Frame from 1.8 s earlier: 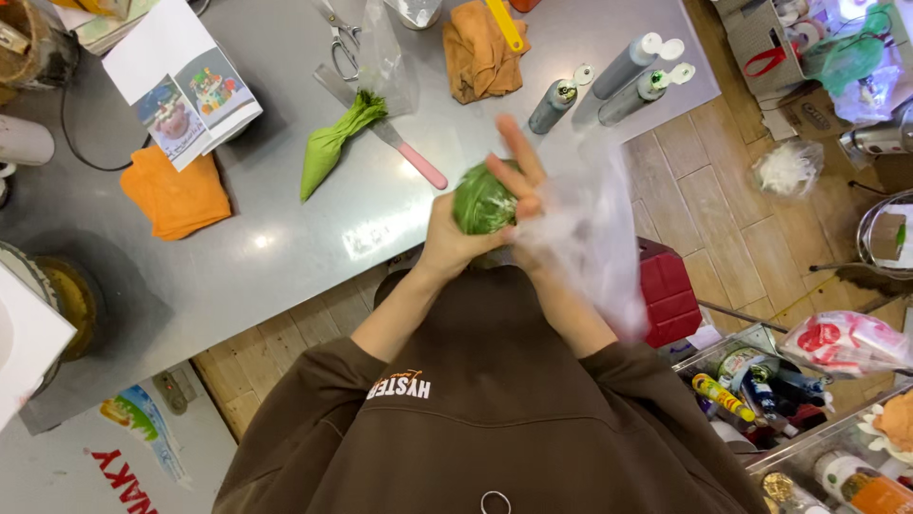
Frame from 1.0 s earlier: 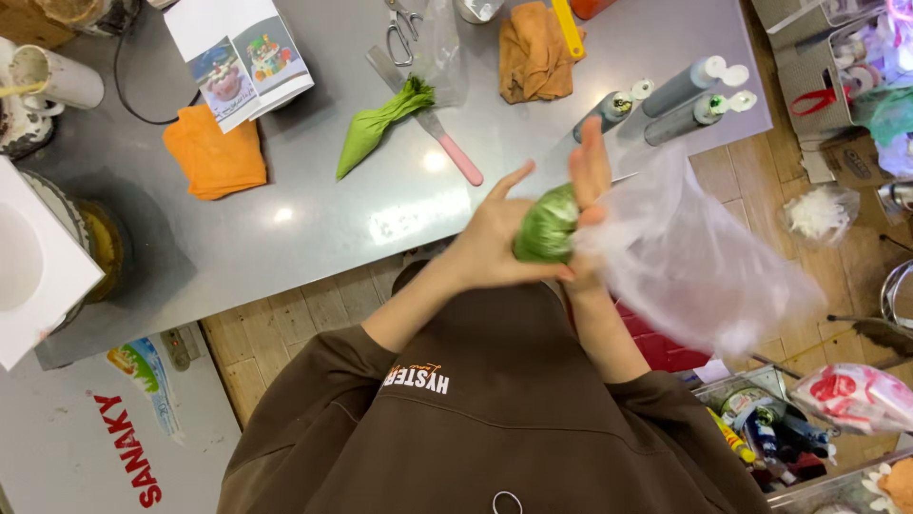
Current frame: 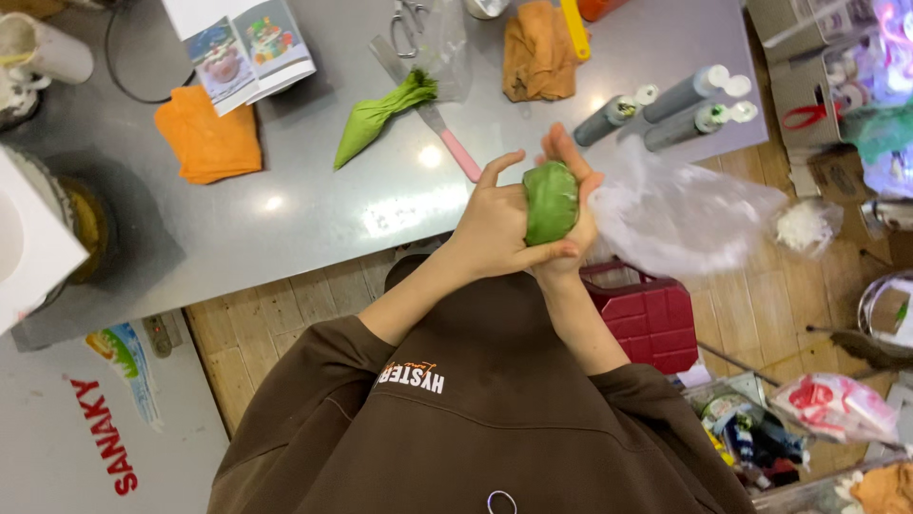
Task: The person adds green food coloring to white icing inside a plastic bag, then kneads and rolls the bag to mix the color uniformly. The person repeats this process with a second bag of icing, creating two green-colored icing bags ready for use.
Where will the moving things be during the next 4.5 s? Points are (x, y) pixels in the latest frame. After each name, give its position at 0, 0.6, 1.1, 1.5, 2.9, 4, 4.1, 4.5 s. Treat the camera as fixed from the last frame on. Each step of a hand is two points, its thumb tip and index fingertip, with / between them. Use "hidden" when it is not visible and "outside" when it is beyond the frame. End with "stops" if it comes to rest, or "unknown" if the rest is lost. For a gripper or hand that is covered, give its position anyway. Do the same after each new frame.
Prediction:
large piping bag of green icing: (552, 204) (494, 195) (340, 216) (273, 241) (296, 198) (263, 211) (294, 205) (266, 224)
left hand: (571, 258)/(550, 221) (506, 244)/(503, 216) (365, 258)/(367, 232) (276, 248)/(288, 213) (310, 248)/(317, 203) (283, 233)/(300, 215) (305, 255)/(312, 231) (253, 200)/(286, 174)
right hand: (599, 183)/(573, 134) (538, 138)/(491, 101) (350, 176)/(326, 135) (284, 237)/(263, 204) (311, 177)/(306, 125) (269, 208)/(238, 166) (285, 149)/(288, 82) (252, 209)/(239, 182)

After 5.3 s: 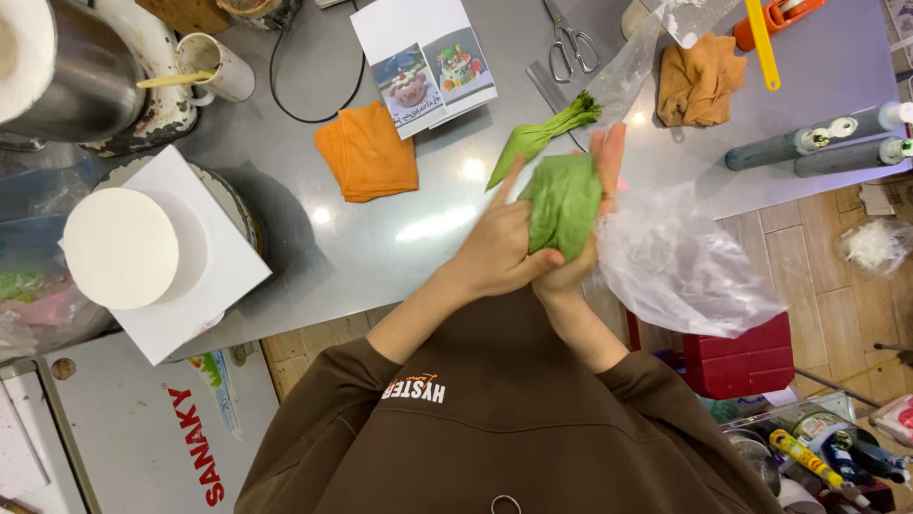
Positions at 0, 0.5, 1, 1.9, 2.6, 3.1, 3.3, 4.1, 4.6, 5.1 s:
large piping bag of green icing: (564, 207) (587, 193) (584, 190) (555, 206) (601, 193) (583, 197) (552, 216) (572, 199) (575, 203) (584, 234)
left hand: (566, 256)/(561, 227) (590, 243)/(580, 182) (577, 245)/(581, 191) (470, 225)/(533, 194) (494, 200)/(495, 188) (522, 215)/(526, 169) (547, 242)/(540, 164) (565, 222)/(549, 136) (555, 225)/(545, 156) (568, 263)/(575, 188)
right hand: (590, 195)/(592, 140) (631, 199)/(613, 138) (625, 192)/(618, 136) (645, 145)/(608, 144) (738, 154)/(679, 193) (685, 171)/(631, 199) (613, 211)/(567, 200) (634, 204)/(619, 136) (632, 198)/(610, 132) (624, 215)/(626, 147)

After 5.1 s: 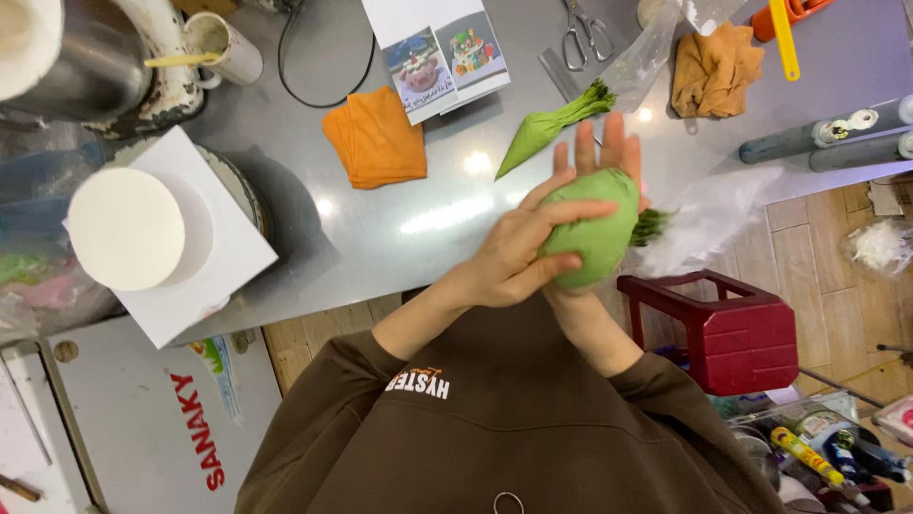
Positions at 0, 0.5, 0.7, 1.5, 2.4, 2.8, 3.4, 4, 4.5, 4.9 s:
large piping bag of green icing: (592, 226) (608, 223) (618, 216) (528, 202) (503, 187) (530, 189) (600, 207) (708, 217) (797, 223) (757, 206)
left hand: (575, 256)/(585, 178) (549, 248)/(552, 189) (509, 231)/(498, 190) (508, 173)/(503, 153) (463, 202)/(458, 175) (461, 157)/(489, 157) (549, 157)/(568, 158) (661, 169)/(664, 181) (665, 195)/(690, 168) (703, 241)/(700, 202)
right hand: (634, 207)/(638, 137) (743, 170)/(681, 211) (786, 166)/(724, 205) (531, 202)/(517, 192) (534, 172)/(516, 190) (611, 194)/(595, 204) (685, 212)/(657, 210) (794, 196)/(758, 213) outside/(874, 153) outside

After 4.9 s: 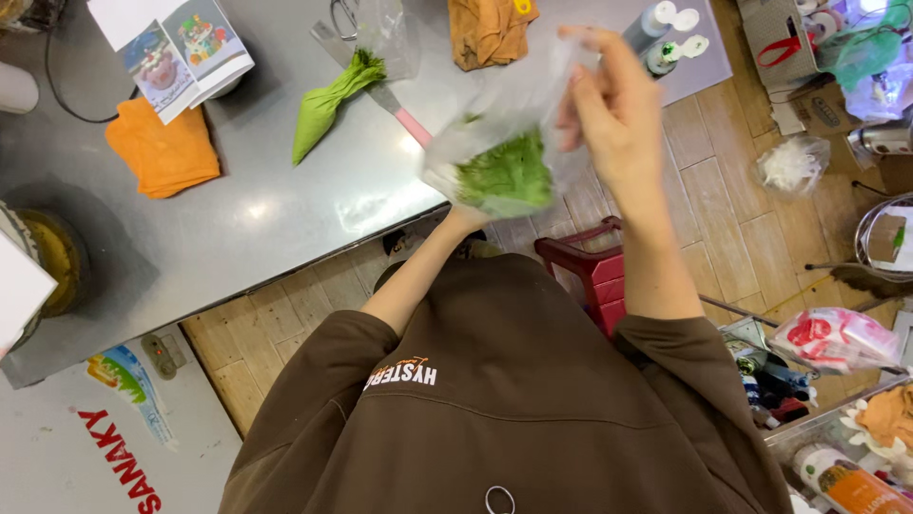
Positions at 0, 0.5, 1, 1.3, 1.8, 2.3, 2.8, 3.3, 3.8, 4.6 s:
large piping bag of green icing: (506, 168) (420, 128) (421, 130) (443, 126) (483, 127) (506, 156) (510, 157) (437, 132) (427, 121) (488, 101)
gray bottle of green food coloring: (658, 60) (658, 60) (700, 105) (699, 115) (630, 25) (623, 35) (629, 60) (653, 79) (616, 98) (636, 94)
left hand: (513, 208)/(510, 169) (467, 178)/(454, 163) (462, 190)/(449, 174) (472, 190)/(462, 175) (484, 187)/(475, 164) (486, 190)/(468, 161) (490, 188)/(468, 154) (462, 181)/(437, 152) (469, 176)/(457, 152) (503, 157)/(466, 120)
right hand: (580, 73)/(569, 37) (630, 77)/(680, 58) (698, 112)/(712, 75) (693, 132)/(688, 75) (587, 43)/(551, 24) (557, 45)/(533, 52) (563, 68)/(537, 68) (624, 98)/(671, 45) (592, 101)/(647, 78) (567, 125)/(616, 66)

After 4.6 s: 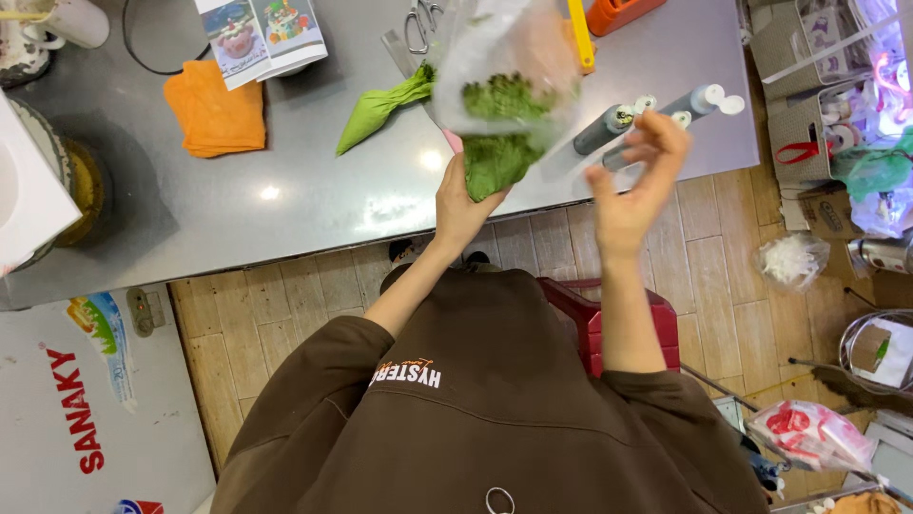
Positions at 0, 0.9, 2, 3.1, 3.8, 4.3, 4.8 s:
large piping bag of green icing: (502, 136) (527, 157) (239, 179) (224, 200) (258, 189) (197, 208) (182, 218)
left hand: (508, 189)/(479, 149) (508, 126)/(475, 66) (254, 237)/(264, 173) (201, 237)/(210, 227) (166, 197)/(166, 199) (219, 274)/(210, 218) (223, 270)/(207, 237)
right hand: (568, 172)/(620, 127) (568, 140)/(547, 118) (233, 110)/(248, 147) (345, 159)/(302, 195) (380, 158)/(329, 190) (221, 172)/(194, 134) (167, 181)/(185, 119)

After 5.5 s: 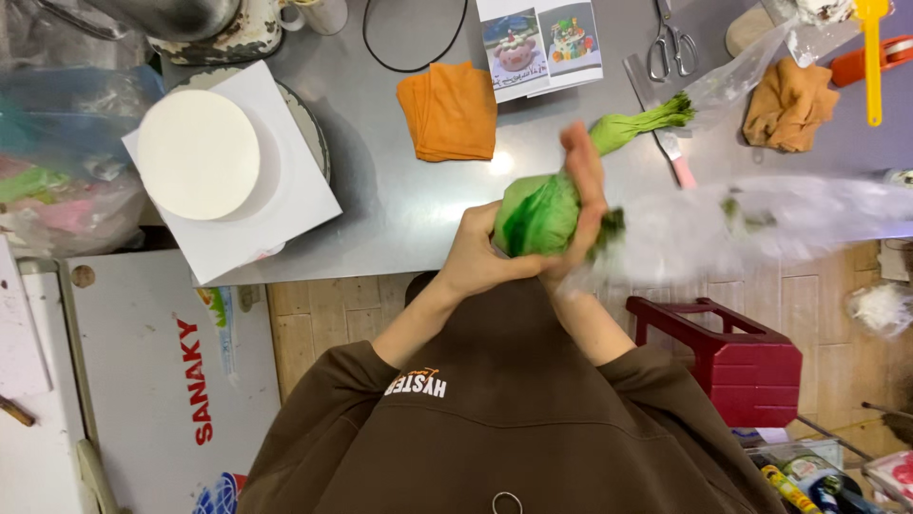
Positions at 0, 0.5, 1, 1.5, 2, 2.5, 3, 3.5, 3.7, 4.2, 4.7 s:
large piping bag of green icing: (542, 217) (506, 209) (529, 227) (556, 214) (565, 210) (551, 216) (549, 220) (557, 210) (548, 207) (531, 214) (497, 206)
left hand: (544, 266)/(532, 231) (523, 246)/(523, 210) (547, 285)/(534, 245) (558, 268)/(563, 219) (576, 268)/(573, 220) (568, 276)/(555, 227) (556, 282)/(547, 241) (560, 280)/(562, 230) (552, 272)/(551, 226) (546, 272)/(533, 243) (443, 176)/(462, 170)
right hand: (603, 200)/(562, 146) (542, 212)/(497, 168) (564, 181)/(521, 130) (598, 185)/(578, 126) (611, 204)/(605, 143) (596, 196)/(575, 143) (595, 177)/(562, 131) (607, 184)/(581, 124) (610, 195)/(587, 133) (582, 178)/(550, 122) (527, 224)/(497, 193)

